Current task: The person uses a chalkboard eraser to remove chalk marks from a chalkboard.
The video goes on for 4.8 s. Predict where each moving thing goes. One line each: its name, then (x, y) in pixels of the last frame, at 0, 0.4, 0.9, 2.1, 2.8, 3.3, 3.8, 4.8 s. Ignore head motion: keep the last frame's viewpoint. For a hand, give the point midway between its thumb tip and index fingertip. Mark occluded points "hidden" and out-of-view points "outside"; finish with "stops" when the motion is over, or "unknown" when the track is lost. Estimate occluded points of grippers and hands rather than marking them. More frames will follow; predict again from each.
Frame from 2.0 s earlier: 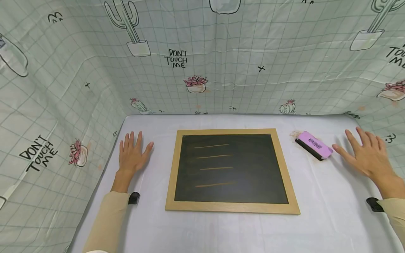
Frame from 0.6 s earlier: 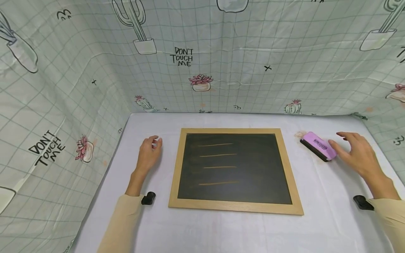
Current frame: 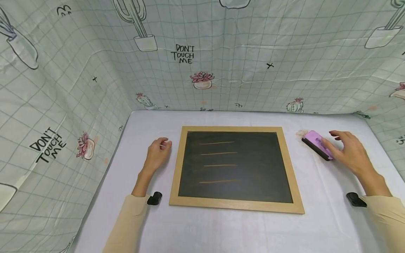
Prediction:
purple chalkboard eraser: (319, 145) (319, 144) (317, 142) (311, 138) (300, 135) (289, 131) (278, 132) (253, 137)
left hand: (172, 141) (177, 145) (182, 149) stops
right hand: (326, 137) (319, 138) (315, 141) (309, 139) (298, 135) (288, 133) (276, 133) (251, 138)

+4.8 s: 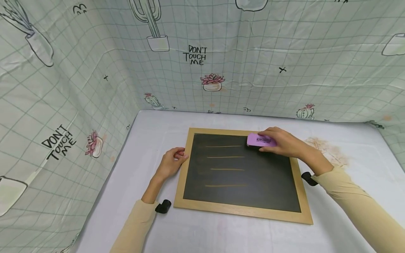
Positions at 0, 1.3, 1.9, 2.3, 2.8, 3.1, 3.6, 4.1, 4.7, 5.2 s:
purple chalkboard eraser: (262, 141) (250, 144) (239, 144) (229, 145) (217, 146) (213, 146) (219, 146) (227, 145) (239, 144) (251, 144)
right hand: (260, 142) (247, 144) (236, 145) (226, 147) (215, 148) (212, 147) (217, 147) (225, 146) (237, 146) (249, 146)

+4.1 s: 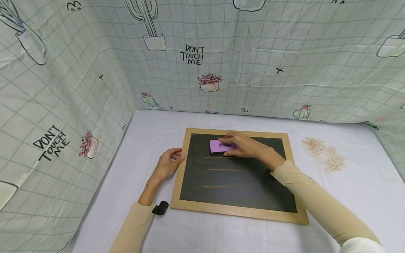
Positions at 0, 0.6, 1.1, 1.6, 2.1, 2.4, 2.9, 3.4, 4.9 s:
purple chalkboard eraser: (224, 146) (236, 145) (248, 145) (252, 145) (258, 149) (259, 154) (258, 156) (252, 156) (225, 157)
right hand: (222, 147) (234, 147) (245, 147) (249, 146) (256, 151) (257, 154) (255, 157) (250, 158) (223, 158)

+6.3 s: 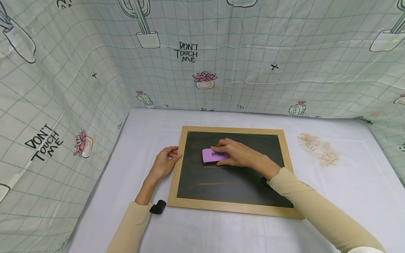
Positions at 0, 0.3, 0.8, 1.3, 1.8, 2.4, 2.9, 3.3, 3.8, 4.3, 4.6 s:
purple chalkboard eraser: (216, 155) (222, 155) (233, 154) (245, 154) (246, 154) (251, 160) (255, 167) (254, 168) (249, 168) (243, 168) (239, 167)
right hand: (215, 156) (221, 155) (231, 155) (243, 155) (244, 156) (249, 161) (253, 168) (252, 169) (247, 170) (241, 169) (237, 169)

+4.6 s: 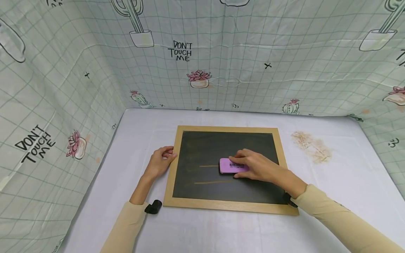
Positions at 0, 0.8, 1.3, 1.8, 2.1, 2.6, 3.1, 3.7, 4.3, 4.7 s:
purple chalkboard eraser: (234, 166) (222, 166) (211, 167) (204, 168) (206, 168) (216, 167) (226, 167) (242, 167) (251, 167) (258, 173)
right hand: (233, 167) (221, 167) (210, 168) (204, 169) (205, 169) (215, 168) (225, 167) (240, 167) (249, 169) (257, 174)

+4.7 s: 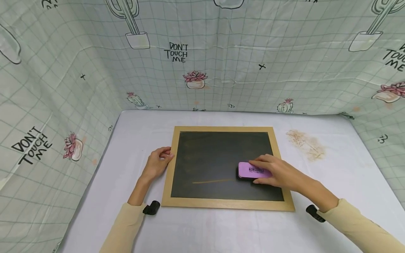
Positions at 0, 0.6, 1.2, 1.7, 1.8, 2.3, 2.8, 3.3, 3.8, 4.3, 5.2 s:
purple chalkboard eraser: (254, 171) (253, 179) (247, 179) (238, 178) (236, 178) (228, 178) (220, 178) (207, 181) (200, 183) (207, 183) (227, 182)
right hand: (253, 172) (251, 180) (245, 180) (236, 178) (235, 178) (226, 179) (219, 179) (206, 182) (200, 185) (207, 184) (226, 182)

